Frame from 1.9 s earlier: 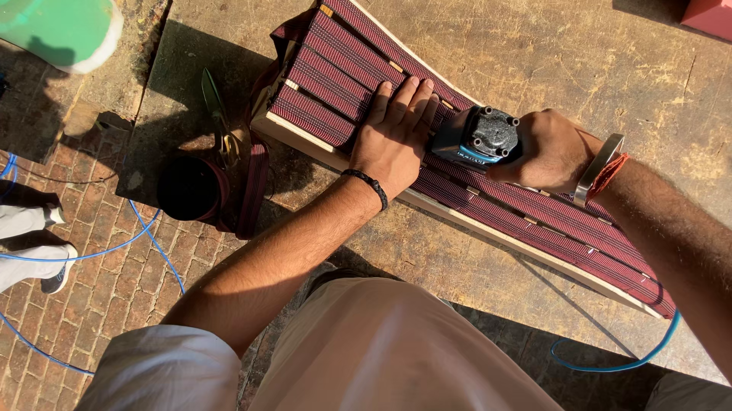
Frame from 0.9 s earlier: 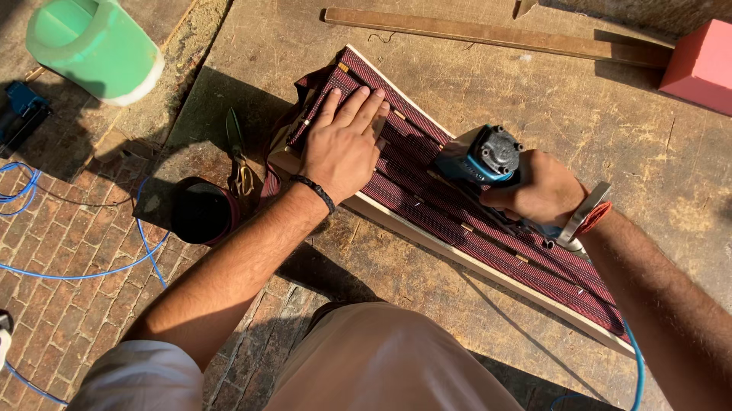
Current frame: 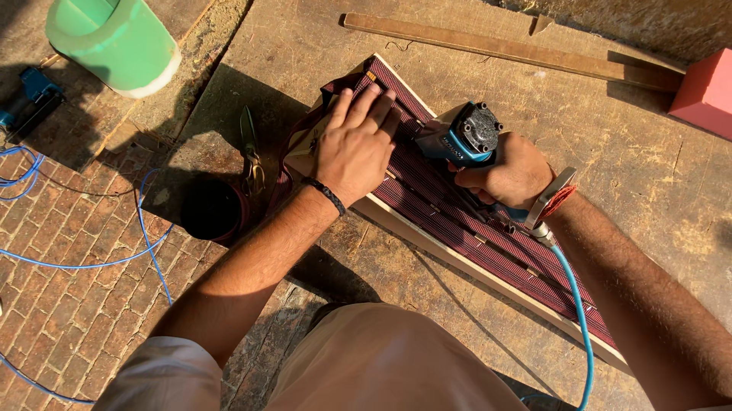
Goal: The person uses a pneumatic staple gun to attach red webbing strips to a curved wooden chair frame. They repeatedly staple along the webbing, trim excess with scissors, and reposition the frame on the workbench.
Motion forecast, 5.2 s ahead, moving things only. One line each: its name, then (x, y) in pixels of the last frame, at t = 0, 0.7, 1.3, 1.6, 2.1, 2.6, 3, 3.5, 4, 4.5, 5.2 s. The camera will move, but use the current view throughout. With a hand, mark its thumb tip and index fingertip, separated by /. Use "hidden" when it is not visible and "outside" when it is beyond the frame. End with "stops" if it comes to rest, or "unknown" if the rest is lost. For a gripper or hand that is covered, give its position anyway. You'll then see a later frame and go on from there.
blue pneumatic staple gun: (469, 146) (461, 161) (464, 163) (465, 169) (483, 211) (467, 211) (473, 218) (450, 231) (438, 238) (466, 248) (500, 236)
left hand: (390, 146)/(391, 112) (387, 127)/(382, 70) (378, 116)/(383, 60) (387, 120)/(383, 64) (385, 169)/(380, 116) (370, 231)/(374, 207) (397, 259)/(394, 239) (425, 273)/(393, 229) (298, 214)/(279, 186) (437, 292)/(426, 259) (461, 270)/(453, 246)
right hand: (458, 181)/(456, 173) (458, 194)/(477, 201) (448, 192)/(448, 183) (446, 192)/(445, 176) (457, 218)/(462, 208) (443, 220)/(448, 206) (450, 235)/(454, 215) (439, 248)/(423, 237) (428, 251)/(425, 251) (451, 263)/(442, 253) (483, 247)/(472, 236)

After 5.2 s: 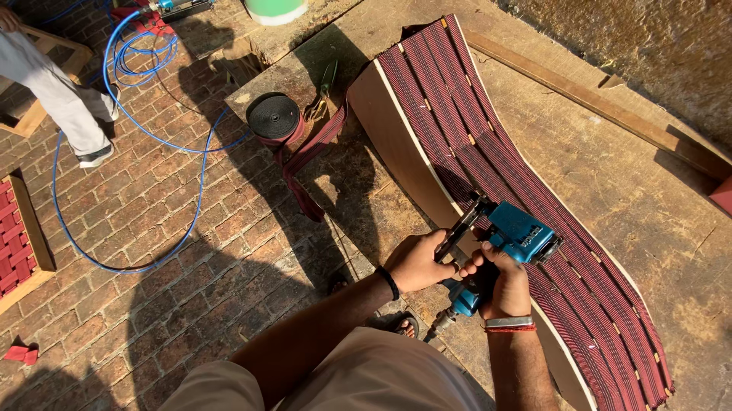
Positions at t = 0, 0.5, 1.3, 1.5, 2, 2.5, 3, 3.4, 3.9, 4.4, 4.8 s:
blue pneumatic staple gun: (503, 242) (501, 213) (504, 180) (497, 185) (489, 206) (579, 286) (545, 230) (543, 243) (542, 248) (525, 254) (520, 261)
left hand: (456, 267)/(458, 244) (450, 236)/(448, 226) (463, 136)/(461, 60) (466, 139)/(460, 63) (459, 133)/(453, 60) (476, 235)/(491, 199) (469, 227)/(484, 203) (483, 232)/(495, 210) (485, 231)/(504, 206) (482, 221)/(507, 201) (485, 220)/(508, 202)
right hand: (484, 245)/(477, 235) (477, 225)/(480, 217) (475, 197)/(481, 189) (469, 205)/(474, 191) (461, 227)/(470, 232) (545, 303)/(564, 301) (525, 256)/(546, 281) (531, 270)/(558, 288) (527, 278)/(548, 291) (516, 280)/(541, 296) (511, 290)/(534, 301)

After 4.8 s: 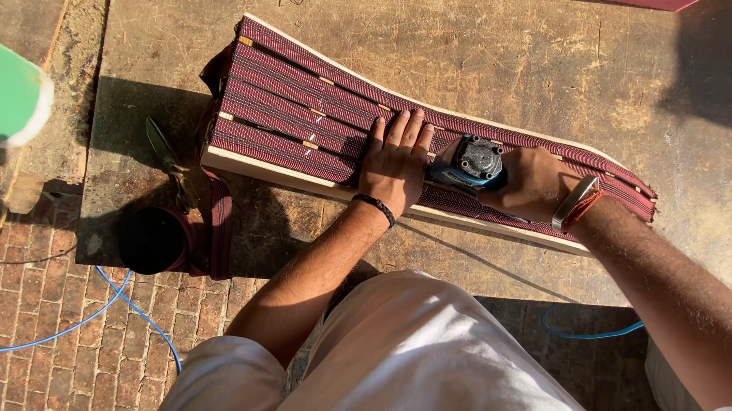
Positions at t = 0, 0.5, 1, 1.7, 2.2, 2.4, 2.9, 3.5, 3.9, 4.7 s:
blue pneumatic staple gun: (472, 167) (527, 174) (524, 152) (526, 171) (529, 166) (529, 167) (527, 164) (500, 168) (533, 143) (553, 139)
left hand: (421, 156)/(426, 124) (419, 159)/(415, 126) (459, 180)/(463, 144) (436, 174)/(439, 141) (443, 173)/(446, 140) (411, 154)/(414, 123) (391, 131)/(385, 96) (375, 125)/(369, 98) (374, 128)/(368, 96) (395, 104)/(383, 66)
right hand: (484, 197)/(506, 191) (520, 208)/(540, 199) (522, 188)/(543, 183) (527, 206)/(545, 196) (531, 201)/(546, 196) (530, 201)/(545, 199) (526, 200)/(539, 196) (496, 200)/(516, 193) (522, 166)/(537, 173) (540, 169)/(560, 168)

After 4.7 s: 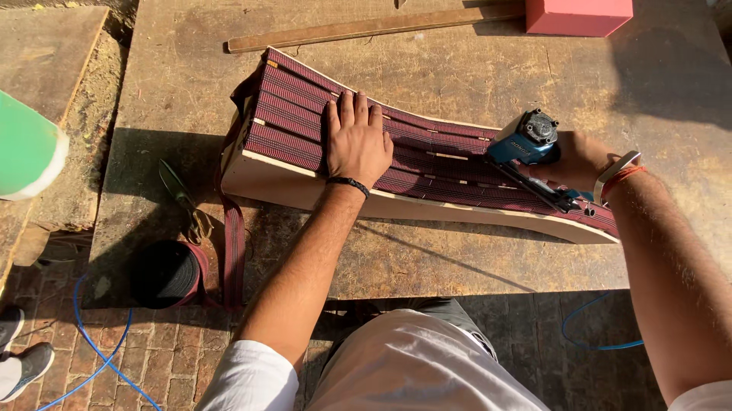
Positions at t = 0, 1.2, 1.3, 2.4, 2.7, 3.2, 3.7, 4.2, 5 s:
blue pneumatic staple gun: (528, 148) (513, 145) (537, 139) (543, 168) (544, 167) (537, 172) (526, 174) (524, 176) (530, 178)
left hand: (385, 133)/(371, 102) (363, 133)/(356, 114) (352, 132)/(346, 116) (298, 134)/(300, 130) (313, 133)/(294, 104) (378, 142)/(355, 126) (354, 137)/(341, 125) (349, 136)/(340, 127) (355, 135)/(348, 127)
right hand: (523, 176)/(540, 173) (510, 168)/(520, 171) (525, 152)/(526, 157) (544, 165)/(525, 171) (545, 164)/(525, 168) (537, 169)/(518, 174) (525, 171)/(503, 175) (522, 175)/(504, 180) (531, 170)/(505, 178)

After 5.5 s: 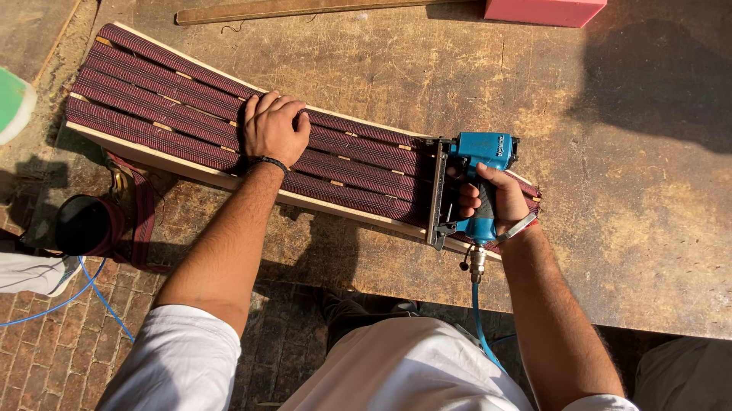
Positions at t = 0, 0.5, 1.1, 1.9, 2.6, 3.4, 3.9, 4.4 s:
blue pneumatic staple gun: (476, 176) (478, 175) (473, 155) (496, 178) (492, 185) (497, 184) (502, 182) (473, 157)
right hand: (477, 166)/(454, 173) (476, 168)/(460, 176) (456, 183)/(471, 194) (487, 175)/(503, 174) (477, 186)/(495, 182) (481, 185)/(501, 180) (500, 180)/(501, 183) (485, 156)/(468, 150)

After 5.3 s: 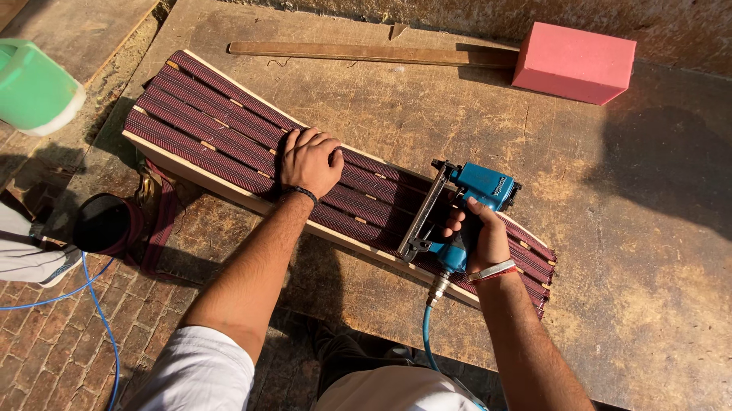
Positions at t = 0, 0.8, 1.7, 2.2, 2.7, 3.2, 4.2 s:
blue pneumatic staple gun: (469, 208) (472, 206) (475, 188) (419, 156) (444, 153) (430, 153) (423, 155)
left hand: (340, 150)/(337, 142) (347, 148)/(343, 140) (370, 176)/(350, 146) (378, 196)/(369, 169) (393, 183)/(379, 150) (381, 178)/(359, 143) (380, 183)/(364, 150)
right hand: (469, 198)/(457, 202) (477, 198)/(472, 198) (462, 194)/(469, 193) (413, 163)/(419, 159) (445, 163)/(444, 160) (426, 161)/(427, 156) (417, 163)/(422, 159)

